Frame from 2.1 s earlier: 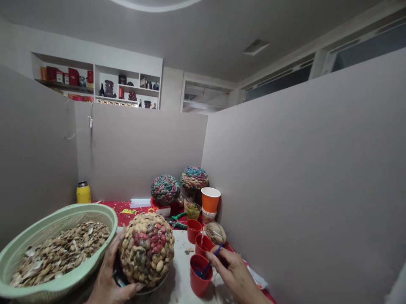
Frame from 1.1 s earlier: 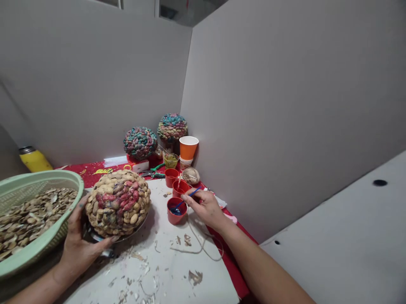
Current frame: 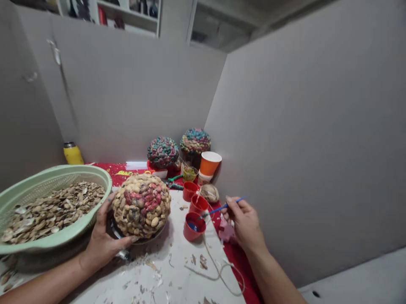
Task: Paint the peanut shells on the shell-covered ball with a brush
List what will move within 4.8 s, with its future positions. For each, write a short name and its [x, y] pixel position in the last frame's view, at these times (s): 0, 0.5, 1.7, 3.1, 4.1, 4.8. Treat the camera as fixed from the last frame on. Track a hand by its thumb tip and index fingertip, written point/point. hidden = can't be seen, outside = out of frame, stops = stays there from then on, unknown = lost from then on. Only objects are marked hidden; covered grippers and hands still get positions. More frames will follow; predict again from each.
blue paintbrush: [222, 208] [216, 201] [195, 211] [199, 217] [204, 232] [246, 197]
left hand: [135, 231]/[112, 197] [134, 229]/[110, 196] [133, 225]/[108, 194] [131, 226]/[104, 194] [131, 228]/[104, 196] [134, 229]/[107, 196]
right hand: [226, 197]/[227, 205] [222, 192]/[221, 198] [191, 207]/[185, 210] [194, 217]/[186, 215] [194, 230]/[184, 231] [237, 192]/[232, 196]

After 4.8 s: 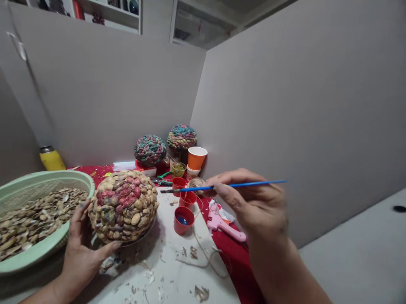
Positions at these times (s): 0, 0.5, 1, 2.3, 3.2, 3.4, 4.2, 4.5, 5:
blue paintbrush: [222, 187] [200, 205] [195, 210] hidden [175, 188] [183, 190] [178, 200] [185, 192] [187, 189]
left hand: [119, 233]/[88, 201] [123, 237]/[92, 203] [123, 240]/[91, 206] [121, 234]/[90, 203] [109, 233]/[74, 203] [107, 232]/[72, 201] [112, 226]/[81, 197] [114, 228]/[83, 199] [115, 232]/[83, 202]
right hand: [214, 183]/[210, 187] [196, 201]/[196, 210] [191, 208]/[191, 215] unknown

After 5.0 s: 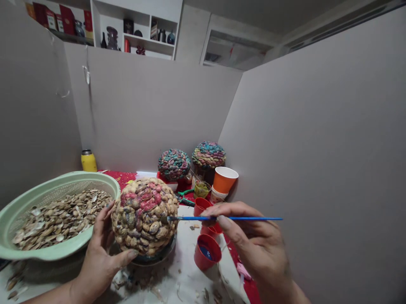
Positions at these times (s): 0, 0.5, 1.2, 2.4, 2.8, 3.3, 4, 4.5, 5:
partly painted peanut shell ball: [145, 216] [145, 219] [145, 219] [146, 222] [138, 208] [124, 187] [143, 204] [148, 211] [154, 210]
blue paintbrush: [223, 219] [227, 214] [225, 244] [232, 256] [283, 238] [265, 212] [211, 197] [194, 201] [195, 202]
left hand: [136, 245]/[110, 206] [136, 249]/[110, 209] [136, 247]/[108, 209] [135, 251]/[112, 210] [125, 236]/[98, 199] [93, 207]/[94, 178] [111, 215]/[112, 186] [118, 227]/[117, 187] [117, 244]/[115, 187]
right hand: [217, 217]/[209, 217] [219, 210]/[215, 214] [217, 237]/[210, 245] [218, 246]/[211, 258] [271, 237]/[268, 229] [243, 204]/[237, 190] [193, 210]/[196, 182] [179, 245]/[186, 184] [174, 237]/[188, 185]

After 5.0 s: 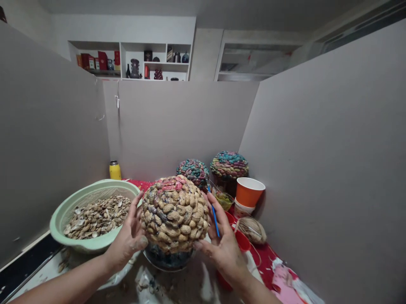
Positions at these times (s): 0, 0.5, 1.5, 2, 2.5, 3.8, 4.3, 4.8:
partly painted peanut shell ball: [174, 214] [171, 215] [152, 204] [156, 208] [159, 213] [157, 221] [156, 220] [160, 221]
blue paintbrush: [213, 209] [216, 217] [300, 200] [272, 224] [253, 238] [258, 235] [276, 231] [273, 228]
left hand: [144, 237]/[140, 192] [160, 255]/[135, 194] [144, 229]/[141, 195] unknown
right hand: [193, 240]/[206, 194] [194, 253]/[211, 196] [288, 193]/[260, 181] [269, 213]/[270, 225] [249, 230]/[249, 240] [252, 227]/[254, 236] [273, 217]/[277, 230] [266, 216]/[269, 227]

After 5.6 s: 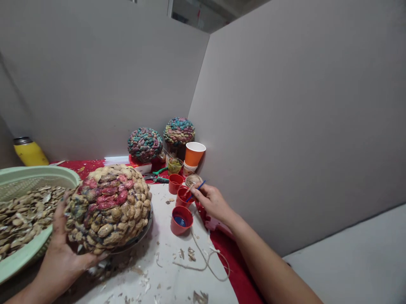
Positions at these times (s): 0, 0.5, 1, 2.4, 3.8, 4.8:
blue paintbrush: [195, 191] [196, 186] [196, 179] [168, 232] [158, 236] [151, 237]

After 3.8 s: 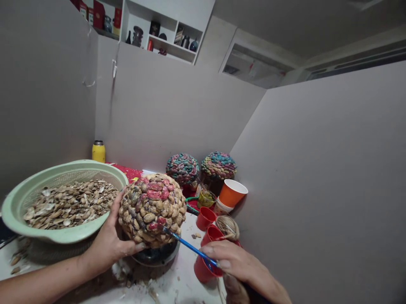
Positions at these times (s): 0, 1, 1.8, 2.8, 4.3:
partly painted peanut shell ball: [153, 210] [152, 210] [141, 209] hidden [150, 206]
blue paintbrush: [206, 257] [202, 254] [248, 231] [237, 229] [247, 250]
left hand: [149, 241]/[123, 189] [149, 240]/[124, 189] [134, 233]/[119, 192] unknown
right hand: [220, 274]/[214, 267] [223, 268]/[211, 263] [250, 227]/[246, 229] [235, 222]/[234, 225] [242, 251]/[246, 250]

